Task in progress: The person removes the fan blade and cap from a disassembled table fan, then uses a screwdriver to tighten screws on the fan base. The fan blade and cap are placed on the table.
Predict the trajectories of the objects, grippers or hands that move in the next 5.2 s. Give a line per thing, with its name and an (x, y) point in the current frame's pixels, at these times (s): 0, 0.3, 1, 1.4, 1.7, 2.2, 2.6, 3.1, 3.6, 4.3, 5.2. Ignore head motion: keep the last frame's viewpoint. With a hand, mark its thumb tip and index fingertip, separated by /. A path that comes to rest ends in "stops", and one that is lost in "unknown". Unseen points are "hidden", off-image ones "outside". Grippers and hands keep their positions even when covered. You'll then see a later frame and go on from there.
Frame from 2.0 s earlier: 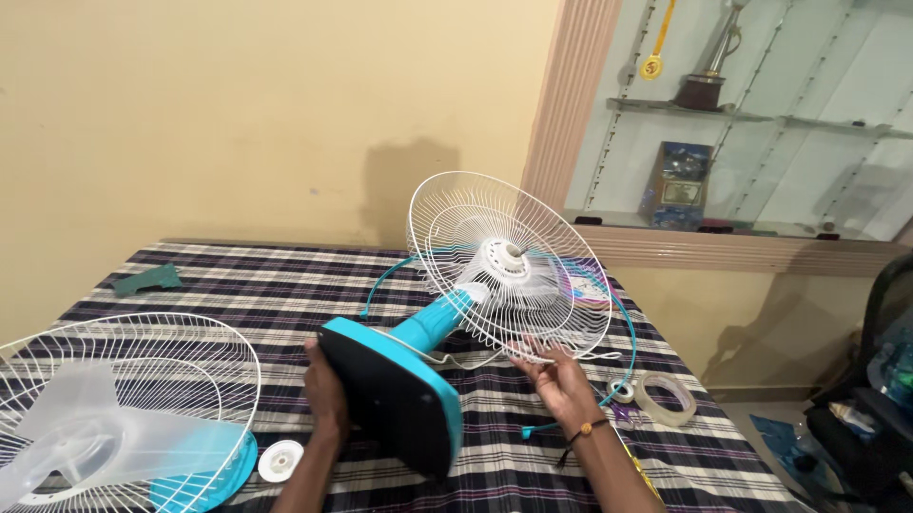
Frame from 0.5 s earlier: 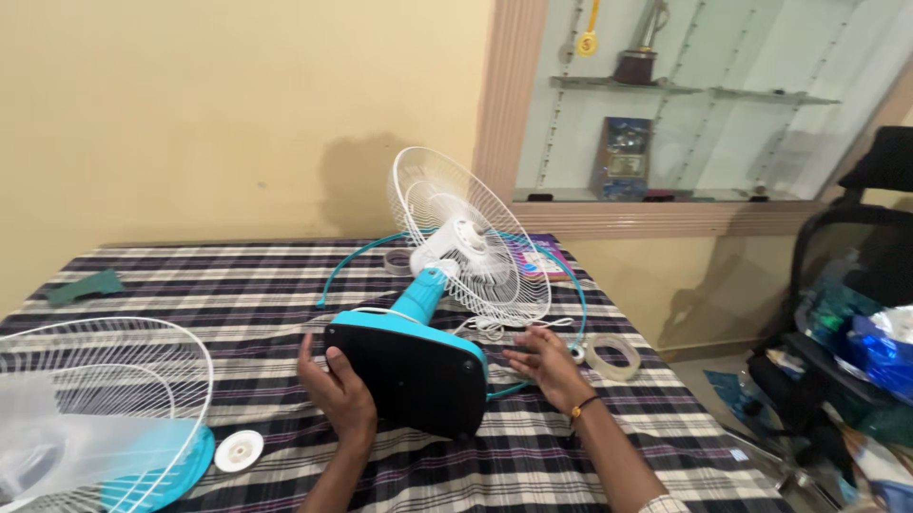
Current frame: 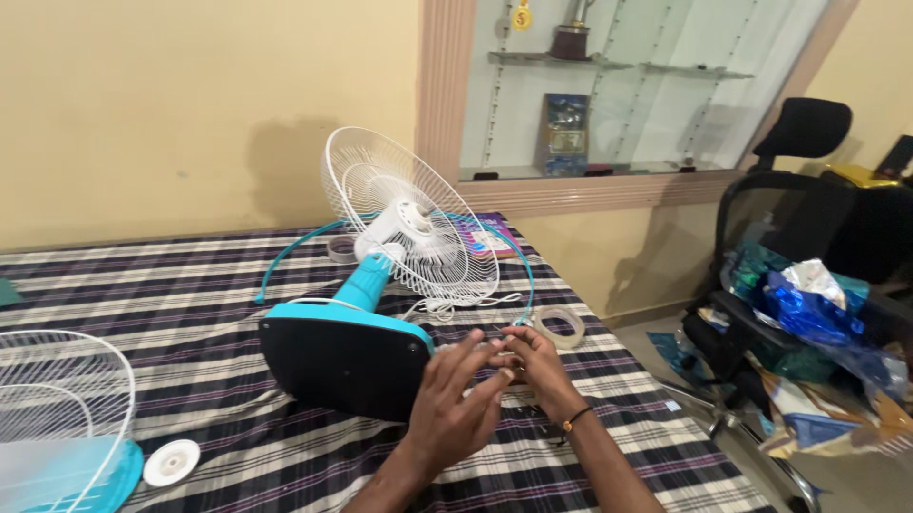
teal and white table fan with black base: (364, 289) (364, 289) (364, 289) (364, 289) (364, 289) (364, 289) (364, 289) (361, 284) (355, 290) (373, 291) (384, 289)
yellow-handled screwdriver: (540, 394) (540, 394) (534, 389) (534, 363) (525, 364) (506, 366) (494, 320) (469, 305) (466, 259) (477, 310) (487, 323)
left hand: (495, 395)/(505, 372) (504, 401)/(504, 364) (497, 395)/(489, 362) (501, 385)/(501, 353) (493, 370)/(499, 354) (342, 302)/(346, 290) (244, 302)/(238, 294) (277, 319)/(292, 326) (299, 344)/(308, 347) (318, 344)/(319, 342) (423, 327)/(397, 285)
right hand: (512, 338)/(503, 334) (561, 351)/(552, 343) (535, 395)/(543, 390) (535, 369)/(539, 362) (524, 370)/(527, 361) (480, 373)/(488, 368) (481, 302)/(468, 315) (461, 294)/(461, 301) (451, 257)/(453, 264) (478, 275)/(458, 295) (474, 335)/(473, 309)

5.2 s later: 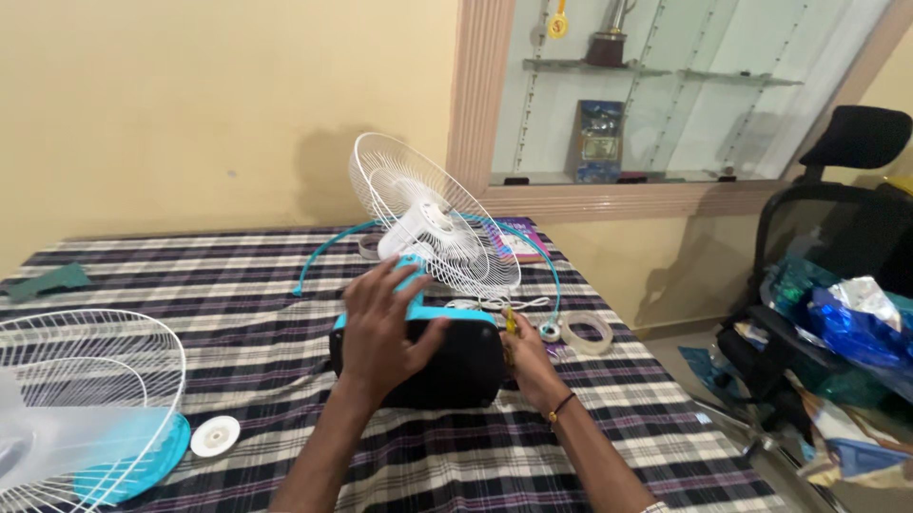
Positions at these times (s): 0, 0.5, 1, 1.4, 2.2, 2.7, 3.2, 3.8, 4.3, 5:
teal and white table fan with black base: (412, 285) (408, 287) (401, 279) (377, 275) stops
yellow-handled screwdriver: (511, 322) (536, 336) (519, 357) (483, 341) (471, 332) (466, 332) (490, 315) (480, 325) (433, 330) (425, 327)
left hand: (449, 320)/(425, 278) (483, 357)/(458, 308) (476, 334)/(453, 287) (430, 302)/(403, 246) (429, 296)/(400, 263) (423, 301)/(396, 265) (425, 306)/(399, 256) (425, 308)/(403, 253) (424, 301)/(399, 264) (418, 286)/(393, 273)
right hand: (498, 333)/(497, 308) (524, 342)/(534, 327) (516, 369)/(519, 340) (484, 353)/(480, 330) (468, 345)/(470, 319) (464, 346)/(463, 319) (479, 326)/(485, 294) (478, 339)/(481, 310) (437, 344)/(424, 320) (433, 334)/(415, 311)

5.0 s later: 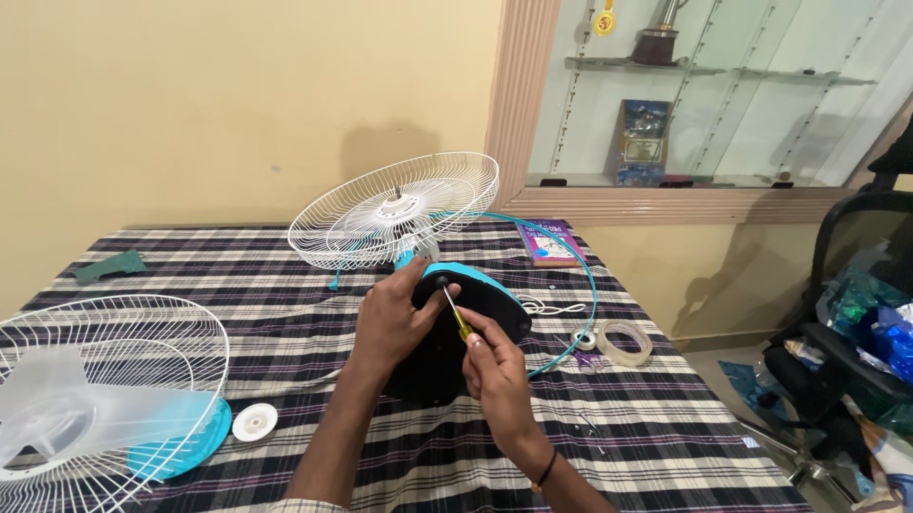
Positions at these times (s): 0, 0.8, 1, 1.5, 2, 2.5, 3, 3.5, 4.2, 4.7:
yellow-handled screwdriver: (464, 329) (471, 323) (472, 324) (471, 317) (485, 324) (478, 337) (470, 327) (468, 322) (485, 321) (483, 340)
left hand: (459, 288)/(434, 274) (463, 287)/(437, 271) (464, 289)/(436, 270) (465, 290)/(437, 269) (467, 291)/(440, 272) (463, 296)/(461, 256) (454, 293)/(455, 257) (456, 298)/(454, 256) (465, 307)/(458, 256) (460, 304)/(462, 257)
right hand: (471, 337)/(454, 312) (474, 330)/(464, 310) (473, 331)/(468, 307) (471, 332)/(469, 304) (495, 350)/(473, 302) (481, 345)/(460, 341) (479, 333)/(453, 321) (473, 330)/(456, 316) (498, 344)/(475, 297) (494, 343)/(470, 337)

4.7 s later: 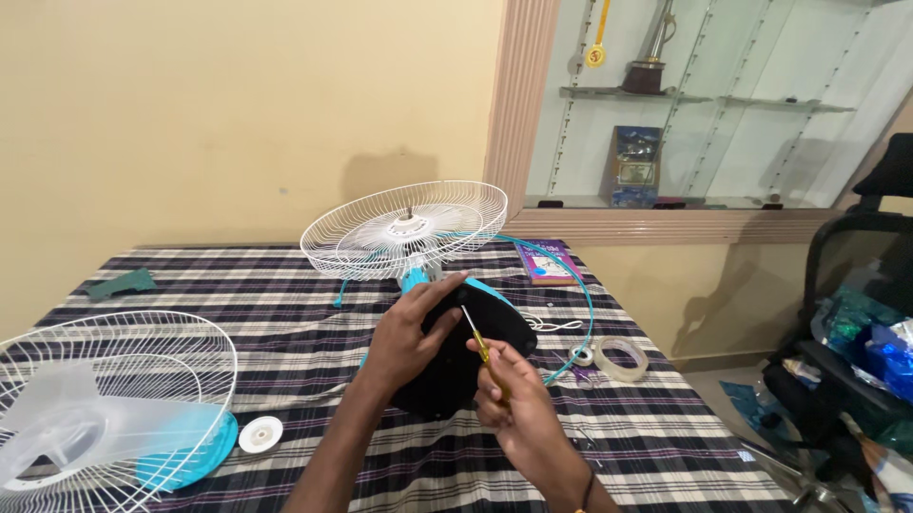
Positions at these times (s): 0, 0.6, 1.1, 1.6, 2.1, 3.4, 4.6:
yellow-handled screwdriver: (482, 351) (472, 335) (467, 339) (461, 335) (459, 333) (474, 340) (450, 338)
left hand: (460, 316)/(462, 271) (455, 305)/(454, 273) (457, 324)/(452, 270) (456, 327)/(445, 271) (455, 327)/(445, 270) (454, 322)/(442, 267) (449, 322)/(437, 271)
right hand: (493, 353)/(470, 348) (478, 343)/(458, 331) (474, 347)/(453, 334) (467, 345)/(449, 331) (464, 342)/(449, 327) (472, 348)/(465, 318) (455, 350)/(441, 327)

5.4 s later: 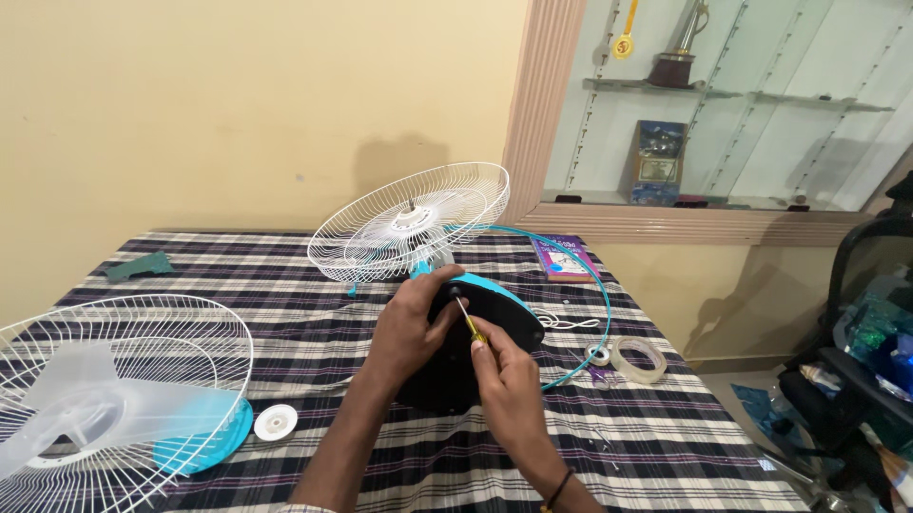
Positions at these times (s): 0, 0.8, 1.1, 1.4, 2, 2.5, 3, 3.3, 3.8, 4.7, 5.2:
yellow-handled screwdriver: (475, 333) (485, 338) (487, 338) (474, 337) (463, 335) (474, 331) (474, 333) (470, 334) (506, 313) (494, 335) (495, 333)
right hand: (476, 341)/(469, 318) (486, 352)/(481, 314) (489, 351)/(482, 340) (480, 348)/(473, 345) (470, 348)/(457, 338) (477, 342)/(468, 328) (484, 362)/(474, 318) (482, 364)/(471, 317) (507, 337)/(512, 294) (500, 338)/(504, 330) (501, 339)/(502, 328)

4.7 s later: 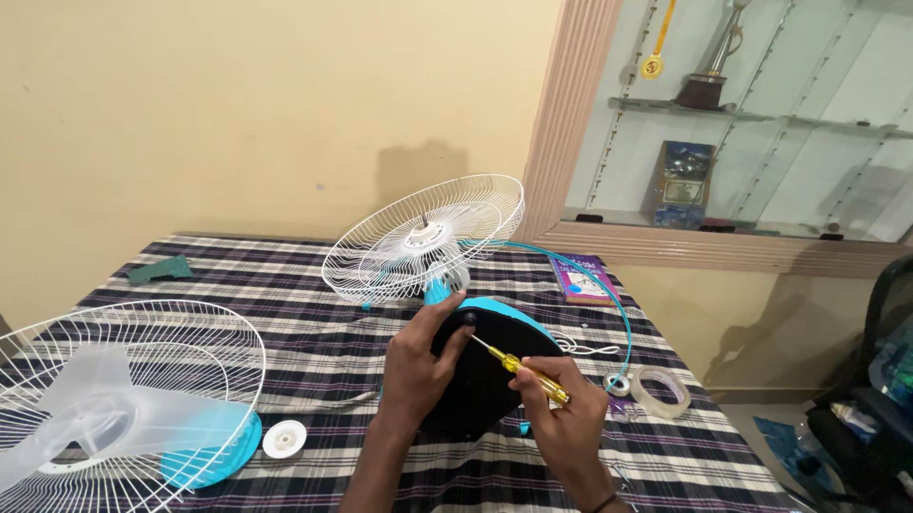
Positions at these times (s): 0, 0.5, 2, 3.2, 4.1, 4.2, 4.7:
yellow-handled screwdriver: (516, 366) (517, 364) (545, 350) (504, 376) (486, 378) (480, 379) (476, 372)
left hand: (471, 330)/(462, 292) (473, 331)/(466, 294) (474, 353)/(473, 303) (462, 348)/(471, 313) (460, 355)/(463, 310) (458, 355)/(462, 312) (444, 369)/(451, 300)
right hand: (523, 370)/(526, 362) (523, 371)/(524, 360) (547, 364)/(546, 334) (510, 382)/(505, 367) (486, 394)/(492, 367) (481, 398)/(486, 372) (502, 401)/(486, 376)

